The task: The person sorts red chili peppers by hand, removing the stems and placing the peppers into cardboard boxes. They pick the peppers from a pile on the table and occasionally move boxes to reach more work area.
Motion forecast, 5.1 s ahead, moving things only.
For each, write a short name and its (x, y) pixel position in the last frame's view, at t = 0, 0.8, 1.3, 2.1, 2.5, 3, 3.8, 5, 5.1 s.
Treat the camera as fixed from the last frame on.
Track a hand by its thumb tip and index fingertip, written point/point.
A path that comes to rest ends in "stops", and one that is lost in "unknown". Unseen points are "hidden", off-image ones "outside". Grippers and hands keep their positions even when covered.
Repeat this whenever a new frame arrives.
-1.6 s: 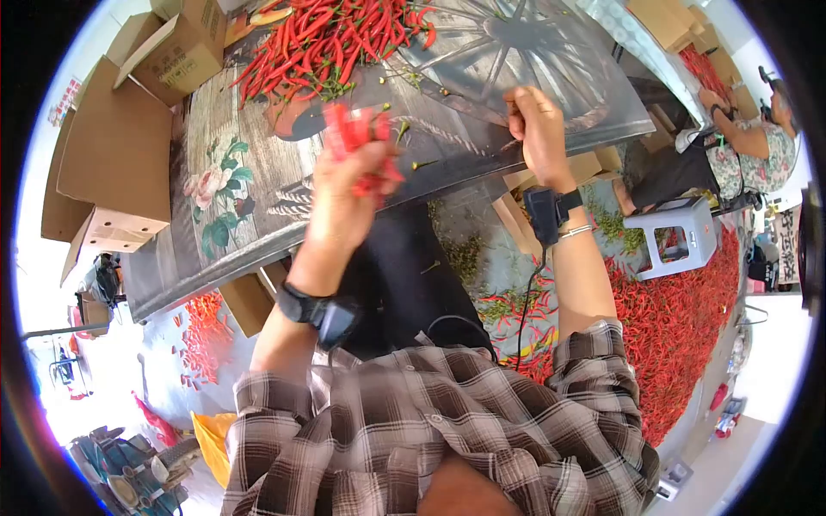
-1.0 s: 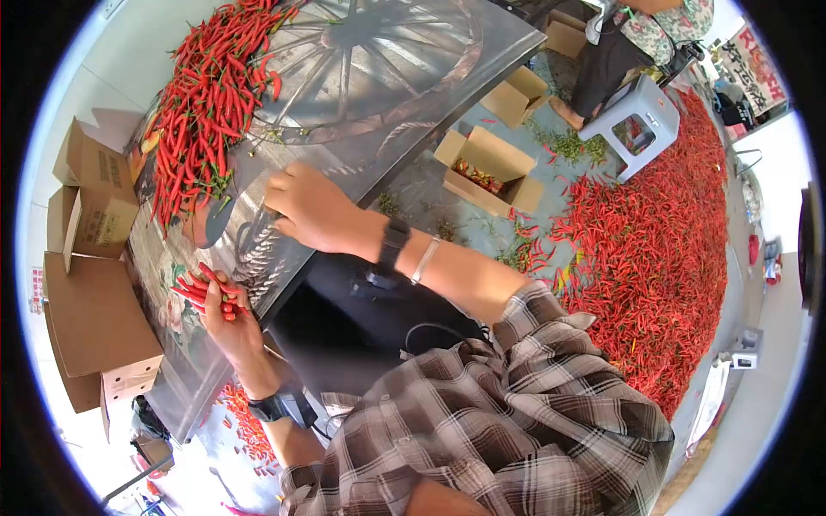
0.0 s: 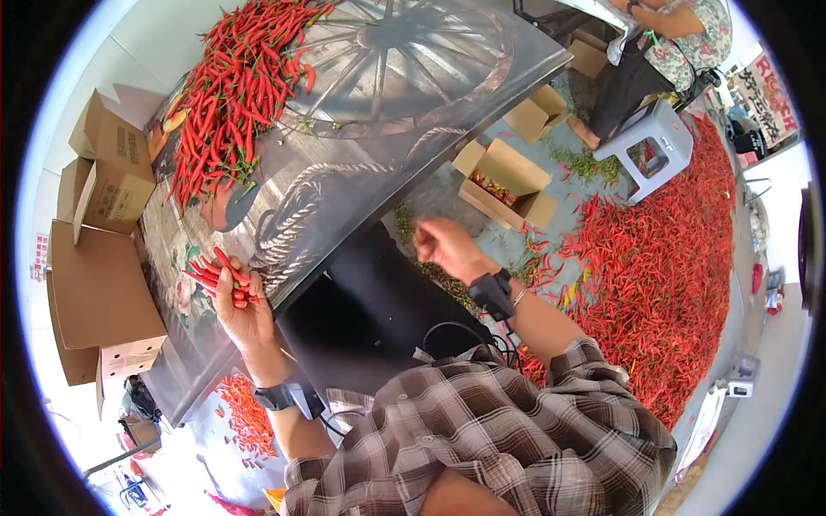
bunch of red chili peppers: (225, 280) (221, 289) (153, 326) hidden hidden hidden hidden hidden hidden
left hand: (223, 274)/(217, 252) (220, 279)/(215, 269) (155, 319)/(151, 305) unknown
right hand: (423, 219)/(421, 238) (339, 154)/(365, 171) (342, 155)/(370, 176) (346, 158)/(373, 171) (341, 164)/(371, 170) (308, 91)/(319, 97) (297, 81)/(300, 82) (315, 63)/(332, 53) (304, 58)/(320, 56)

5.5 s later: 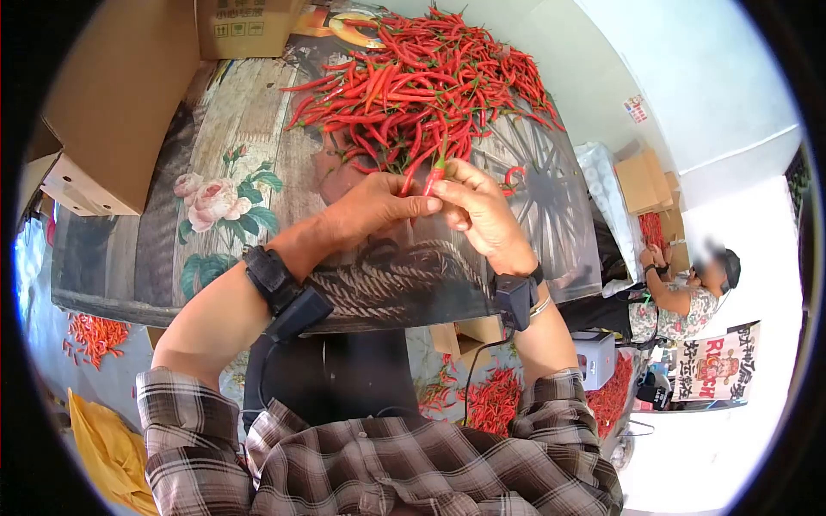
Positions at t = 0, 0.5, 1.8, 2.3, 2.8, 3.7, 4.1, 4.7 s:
bunch of red chili peppers: (408, 188) (414, 210) (405, 186) (393, 187) (392, 180) (386, 173) (378, 165) (400, 185)
long red chili pepper: (435, 178) (423, 214) hidden hidden hidden hidden hidden hidden
red chili pepper: hidden hidden hidden hidden hidden hidden (477, 166) (410, 171)
left hand: (437, 199)/(430, 209) (439, 213)/(422, 233) (428, 178)/(418, 189) (415, 161)/(414, 184) (411, 167)/(414, 176) (399, 144)/(399, 163) (404, 153)/(394, 159) (430, 190)/(422, 193)
right hand: (443, 176)/(437, 183) (449, 183)/(441, 197) (428, 214)/(440, 209) (534, 197)/(535, 184) (515, 199)/(515, 184) (480, 168)/(476, 150) (489, 172)/(496, 172) (444, 164)/(448, 157)

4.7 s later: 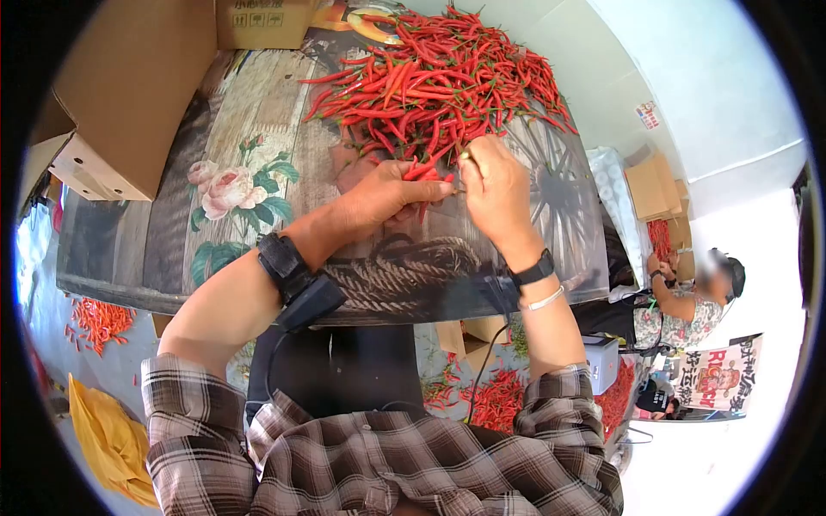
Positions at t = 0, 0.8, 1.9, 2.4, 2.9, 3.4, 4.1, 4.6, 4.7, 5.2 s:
bunch of red chili peppers: (418, 181) (408, 178) (403, 169) (418, 179) (420, 187) (406, 173) (414, 179) stops
red chili pepper: hidden hidden hidden (463, 175) (427, 169) hidden hidden hidden hidden hidden
red chili pepper: hidden hidden hidden hidden hidden hidden (438, 157) (442, 165) (442, 166) (437, 181)
left hand: (448, 186)/(440, 189) (442, 169)/(435, 168) (433, 151)/(424, 159) (444, 179)/(444, 179) (445, 193)/(441, 200) (427, 158)/(426, 162) (440, 176)/(436, 181) (438, 171)/(433, 173) (439, 181)/(435, 179) (439, 177)/(433, 173)
right hand: (462, 162)/(466, 154) (478, 173)/(477, 158) (487, 167)/(488, 151) (478, 153)/(469, 155) (474, 163)/(473, 157) (463, 161)/(477, 166) (434, 193)/(436, 195) (440, 196)/(458, 207) (441, 196)/(458, 207) (436, 212)/(452, 216)

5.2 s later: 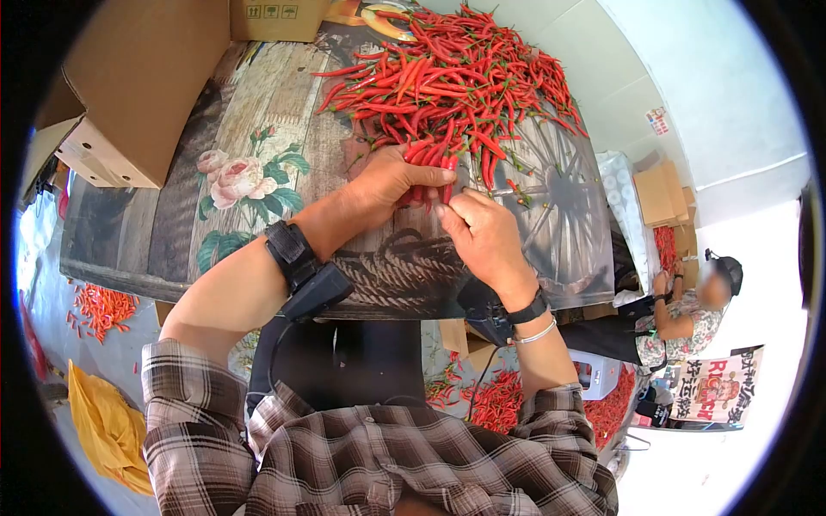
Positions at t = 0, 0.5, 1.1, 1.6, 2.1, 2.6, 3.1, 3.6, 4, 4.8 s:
bunch of red chili peppers: (429, 169) (442, 190) (446, 203) (440, 189) (421, 162) (419, 158) (423, 169) (425, 170) (425, 170) (422, 179)
red and yellow-green chili pepper: hidden hidden hidden hidden hidden hidden (552, 162) (566, 224) (565, 219) (575, 243)
left hand: (451, 174)/(445, 169) (463, 207)/(465, 172) (462, 222)/(455, 215) (462, 181)/(464, 188) (436, 142)/(448, 160) (434, 142)/(441, 148) (443, 150)/(449, 159) (443, 155)/(449, 163) (444, 155)/(450, 158) (442, 156)/(445, 166)
right hand: (447, 208)/(462, 214) (483, 178)/(467, 176) (481, 180)/(474, 192) (526, 180)/(514, 186) (543, 138)/(545, 120) (532, 124)/(533, 104) (558, 180)/(557, 179) (587, 240)/(586, 234) (567, 229)/(570, 223) (577, 254)/(582, 254)

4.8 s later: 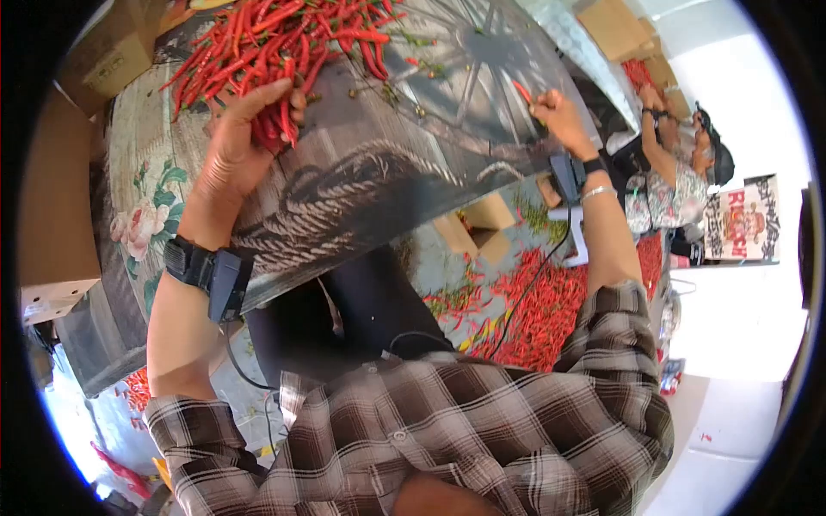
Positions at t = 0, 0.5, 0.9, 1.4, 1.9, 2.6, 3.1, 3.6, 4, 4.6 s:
bunch of red chili peppers: (274, 116) (273, 109) (265, 107) (267, 105) (267, 106) (268, 108) (262, 107) (266, 105) (269, 107) (188, 272)
red and yellow-green chili pepper: (525, 97) (532, 106) (532, 106) (531, 106) (532, 104) (371, 71) (300, 119) (307, 115) (302, 108) (244, 314)
left hand: (280, 81)/(293, 87) (278, 81)/(292, 76) (268, 83)/(283, 82) (267, 82)/(283, 83) (271, 84)/(280, 79) (285, 84)/(288, 79) (278, 79)/(280, 79) (288, 79)/(291, 79) (282, 86)/(283, 90) (203, 286)/(207, 260)
right hand: (533, 108)/(539, 107) (539, 109)/(542, 104) (514, 78)/(512, 74) (541, 96)/(541, 94) (530, 108)/(531, 109) (373, 56)/(369, 60) (307, 107)/(317, 117) (328, 135)/(358, 145) (291, 195)/(301, 196) (401, 189)/(404, 207)

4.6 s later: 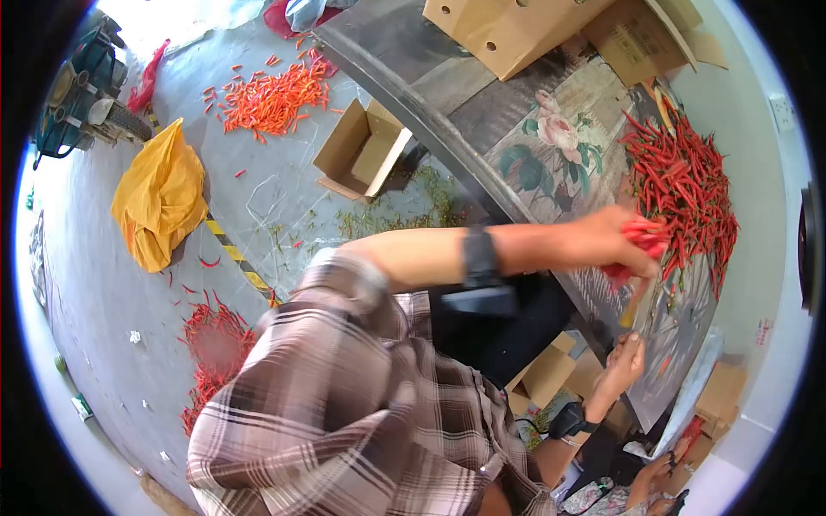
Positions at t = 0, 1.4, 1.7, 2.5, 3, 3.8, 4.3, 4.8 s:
bunch of red chili peppers: (639, 248) (338, 190) (345, 188) (253, 182) (106, 240) outside (703, 478) (617, 408)
small open cardboard box: (363, 151) (339, 172) (342, 169) (297, 205) (281, 252) (550, 498) (585, 515) (531, 465)
red and yellow-green chili pepper: (635, 299) hidden hidden hidden hidden (580, 479) outside (517, 474)
left hand: (654, 274)/(650, 264) (356, 191)/(353, 188) (357, 190)/(355, 187) (256, 192)/(252, 192) (118, 259)/(116, 249) unknown
right hand: (634, 334)/(621, 339) (628, 324)/(619, 333) (629, 323)/(626, 324) (638, 333)/(644, 324) (547, 337)/(559, 310) (586, 450)/(608, 434) outside (534, 501)/(540, 498)

